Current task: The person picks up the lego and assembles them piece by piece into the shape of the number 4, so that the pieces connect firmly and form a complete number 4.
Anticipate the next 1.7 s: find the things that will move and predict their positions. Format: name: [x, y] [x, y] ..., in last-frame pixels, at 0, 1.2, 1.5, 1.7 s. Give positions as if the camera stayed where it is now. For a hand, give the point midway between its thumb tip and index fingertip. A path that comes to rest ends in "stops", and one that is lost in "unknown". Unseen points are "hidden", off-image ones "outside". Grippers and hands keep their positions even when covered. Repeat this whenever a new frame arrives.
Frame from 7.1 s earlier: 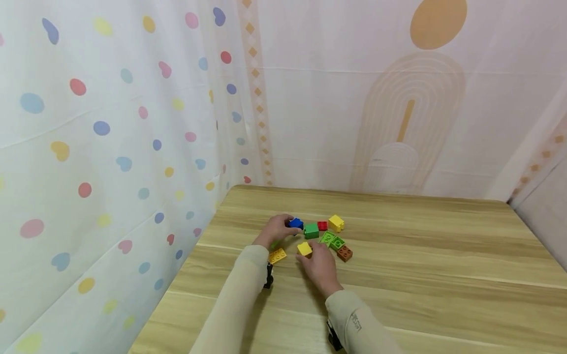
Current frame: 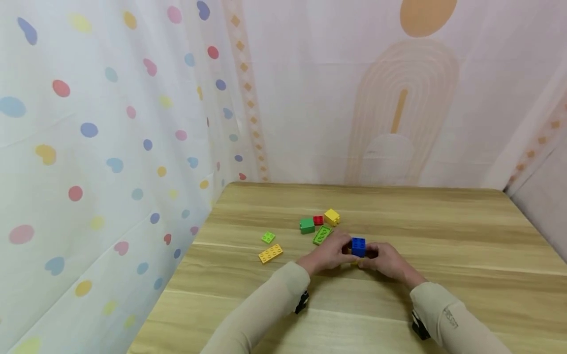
left hand: [342, 252] [322, 227] [302, 210] [289, 204]
right hand: [343, 257] [345, 244] stops

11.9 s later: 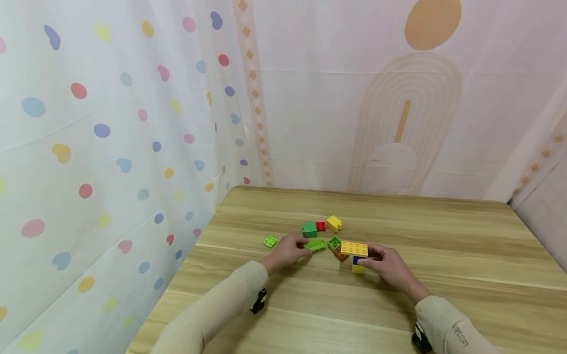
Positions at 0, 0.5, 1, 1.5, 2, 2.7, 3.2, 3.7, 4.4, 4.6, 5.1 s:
long lime green plate: [315, 245] [314, 245] [309, 242] [312, 253] [310, 250] [307, 249] [309, 254] [309, 252] [330, 236] [336, 237] [341, 242]
left hand: [298, 246] [293, 248] [285, 241] [294, 243] [295, 251] [293, 243] [294, 250] [297, 252] [317, 237] [323, 238] [328, 241]

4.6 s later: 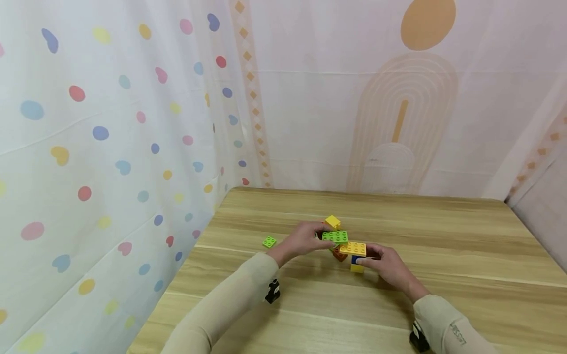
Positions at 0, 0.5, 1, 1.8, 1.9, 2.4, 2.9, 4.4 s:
left hand: [322, 238] [327, 241] [327, 243] [327, 243] [328, 244] [328, 244] [328, 245] [274, 216]

